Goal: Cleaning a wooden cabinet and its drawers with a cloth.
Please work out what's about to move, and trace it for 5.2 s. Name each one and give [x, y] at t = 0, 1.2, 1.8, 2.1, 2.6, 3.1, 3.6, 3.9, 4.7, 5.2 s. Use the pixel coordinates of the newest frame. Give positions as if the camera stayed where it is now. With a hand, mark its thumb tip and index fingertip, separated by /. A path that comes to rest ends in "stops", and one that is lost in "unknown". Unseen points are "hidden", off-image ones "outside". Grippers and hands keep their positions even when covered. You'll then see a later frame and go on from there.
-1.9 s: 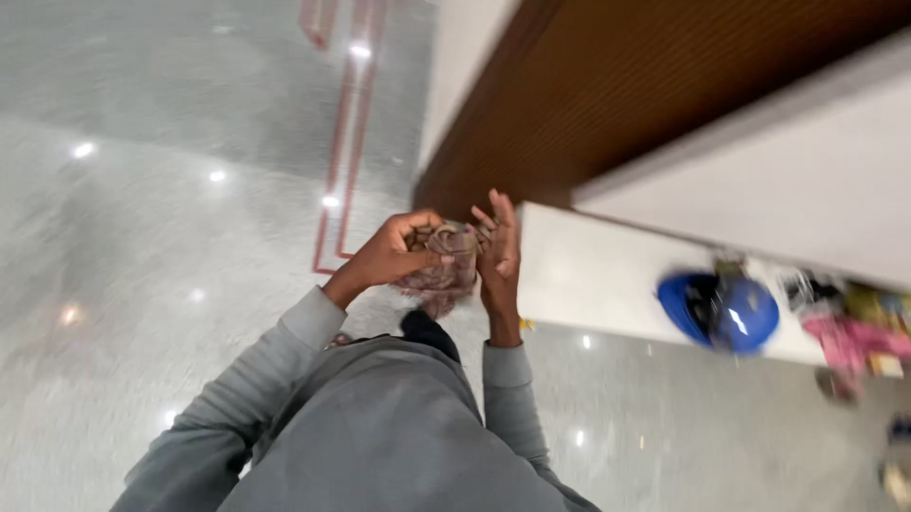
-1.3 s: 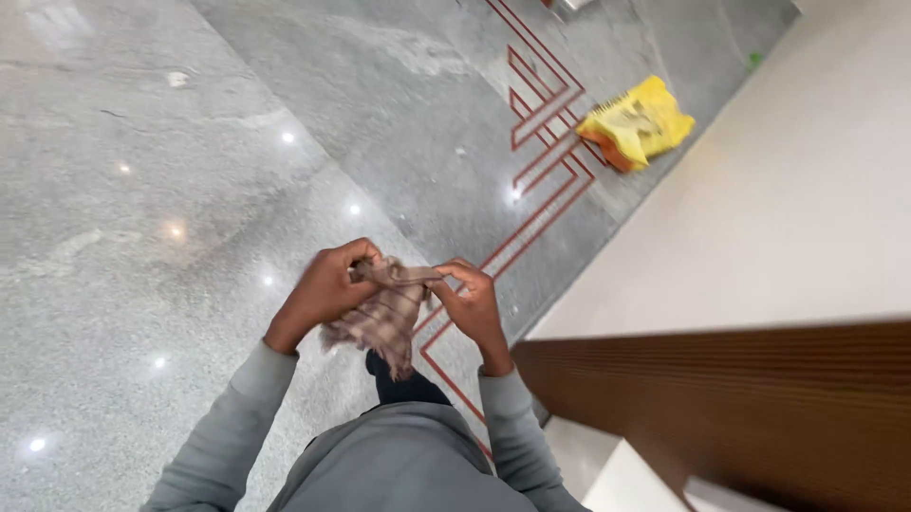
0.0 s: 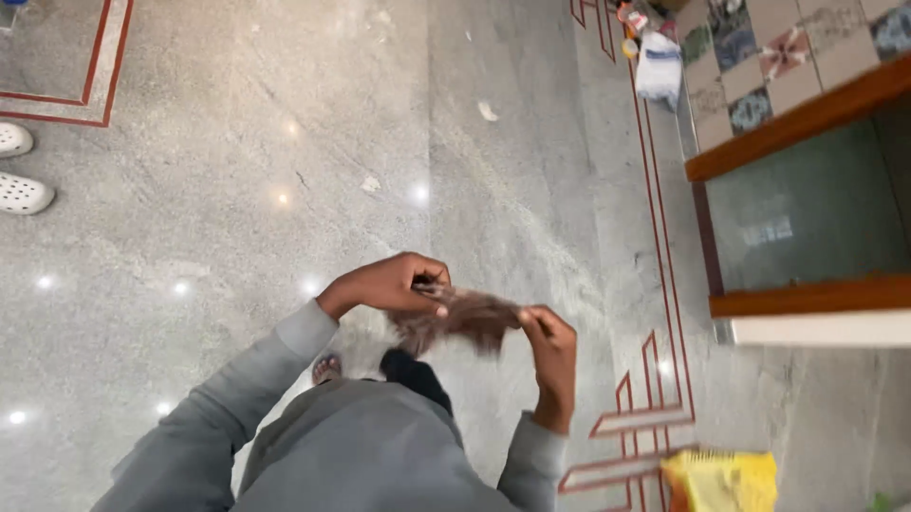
brown checked cloth: [463, 319] outside outside outside outside outside outside outside outside outside
left hand: [443, 315]/[438, 301] outside outside outside outside outside outside outside outside outside
right hand: [523, 319]/[519, 319] outside outside outside outside outside outside outside outside outside

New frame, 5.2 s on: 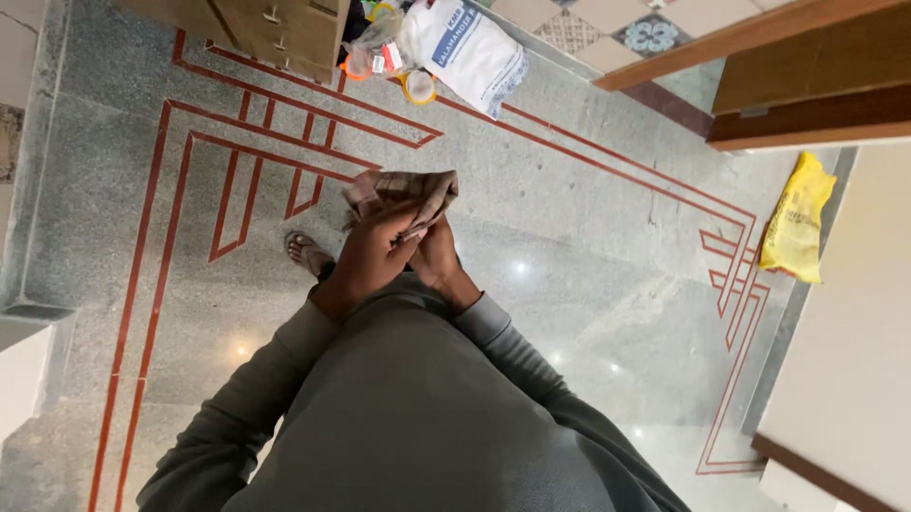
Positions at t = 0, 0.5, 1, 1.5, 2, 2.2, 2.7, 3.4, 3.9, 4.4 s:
brown checked cloth: [406, 196] [435, 75] [467, 22] outside [376, 13] [360, 23] [351, 3] [355, 4] [350, 22] [349, 24]
left hand: [421, 234]/[428, 207] [469, 102]/[467, 84] [498, 22]/[493, 2] [404, 16]/outside [366, 32]/[360, 19] [359, 48]/[350, 39] [349, 46]/[332, 43] [388, 35]/[361, 22] [368, 54]/[345, 51] [344, 51]/[327, 41]
right hand: [431, 200]/[402, 193] [461, 80]/[431, 80] [474, 48]/[457, 45] [410, 35]/[400, 21] [388, 30]/outside [365, 29]/outside [354, 5]/outside [354, 12]/outside [342, 40]/[353, 8] [344, 36]/[352, 4]

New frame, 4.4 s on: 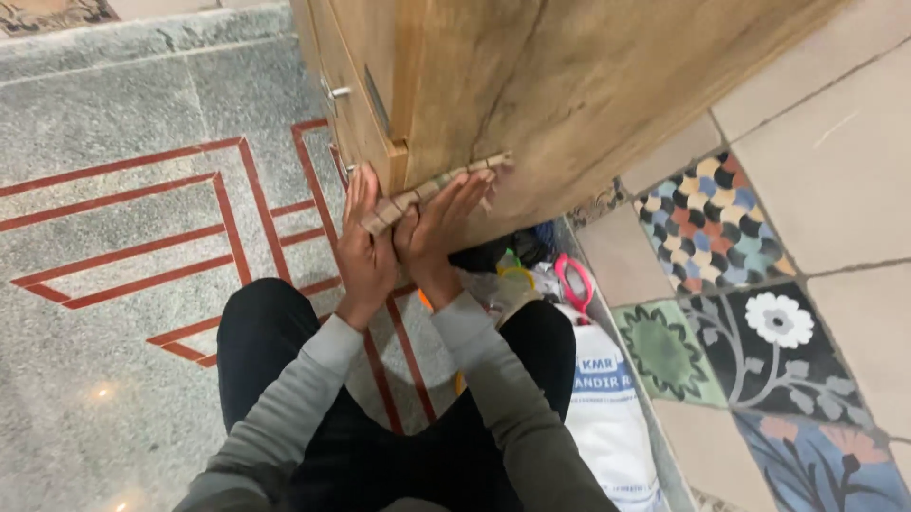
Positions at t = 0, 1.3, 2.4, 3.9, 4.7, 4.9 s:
brown checked cloth: [431, 189] [424, 186] [527, 129] [598, 115] [589, 132] [629, 119]
left hand: [377, 207]/[367, 168] [426, 258]/[379, 190] [547, 216]/[513, 142] [614, 197]/[600, 125] [605, 216]/[605, 149] [638, 208]/[643, 137]
right hand: [412, 201]/[466, 173] [401, 212]/[444, 177] [488, 148]/[551, 114] [570, 188]/[554, 143] [566, 175]/[549, 142] [565, 182]/[562, 150]

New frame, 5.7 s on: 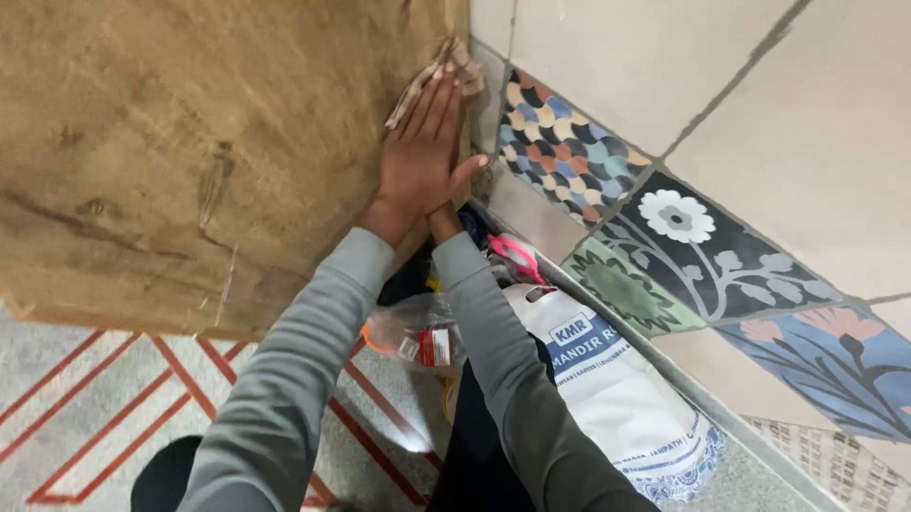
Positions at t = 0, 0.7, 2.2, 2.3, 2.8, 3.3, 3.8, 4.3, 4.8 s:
brown checked cloth: [441, 78] [329, 129] [356, 139] [366, 138] [284, 238] [295, 150] [212, 258] [137, 236] [95, 237]
left hand: [485, 154]/[454, 77] [384, 214]/[319, 154] [397, 209]/[345, 148] [406, 219]/[362, 155] [341, 286]/[286, 263] [330, 241]/[268, 187] [283, 305]/[208, 275] [199, 307]/[89, 269] [129, 326]/[18, 274]
right hand: [447, 147]/[431, 118] [358, 186]/[343, 153] [402, 212]/[356, 171] [400, 207]/[371, 170] [358, 210]/[334, 186] [353, 213]/[335, 183] [239, 304]/[225, 259] [145, 284]/[142, 220] [141, 281]/[164, 209]

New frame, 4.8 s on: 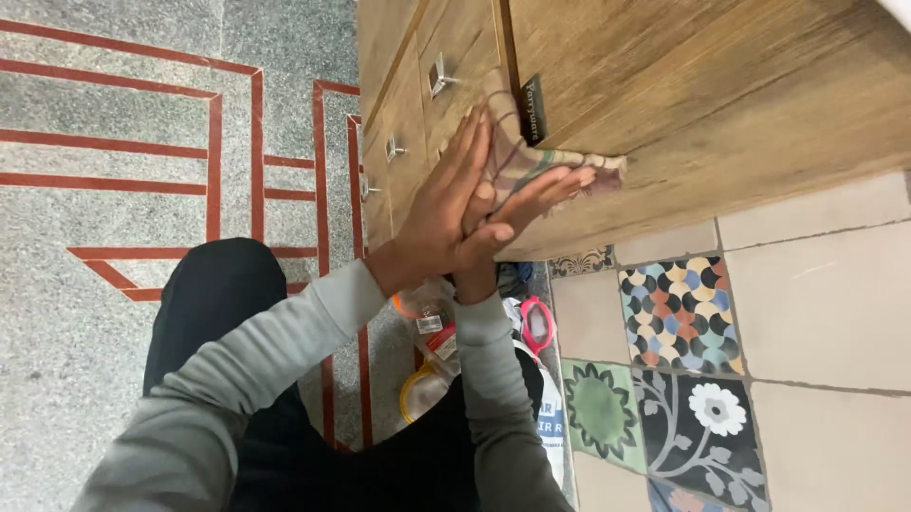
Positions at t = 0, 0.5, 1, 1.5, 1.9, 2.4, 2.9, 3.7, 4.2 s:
brown checked cloth: [534, 156] [577, 107] [619, 96] [566, 131] [507, 172] [525, 192] [483, 217] [530, 200] [495, 183]
left hand: [506, 233]/[473, 125] [551, 224]/[520, 71] [579, 224]/[562, 46] [539, 245]/[507, 96] [480, 274]/[457, 157] [486, 277]/[493, 184] [458, 270]/[462, 215] [491, 232]/[492, 144] [462, 265]/[492, 163]
right hand: [489, 190]/[558, 172] [482, 201]/[480, 170] [525, 144]/[638, 133] [508, 170]/[598, 144] [439, 238]/[496, 203] [488, 233]/[526, 197] [476, 240]/[494, 223] [489, 204]/[520, 195] [489, 195]/[539, 180]

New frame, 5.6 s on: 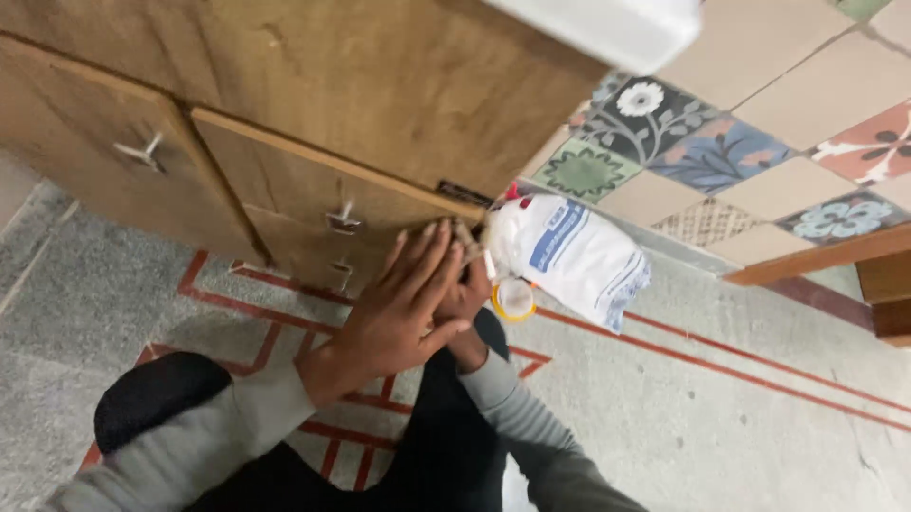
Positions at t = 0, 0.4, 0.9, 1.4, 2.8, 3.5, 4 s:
brown checked cloth: [467, 245] [431, 287] [361, 197] [67, 27] [359, 111] [291, 192] [299, 208]
left hand: [468, 316]/[454, 237] [421, 340]/[430, 278] [315, 204]/[308, 159] [163, 204]/[114, 66] [337, 254]/[345, 118] [260, 312]/[269, 202] [279, 264]/[284, 201]
right hand: [442, 245]/[450, 223] [414, 286]/[452, 254] [368, 231]/[457, 185] [131, 72]/outside [352, 162]/[384, 127] [305, 238]/[329, 209] [303, 250]/[326, 223]

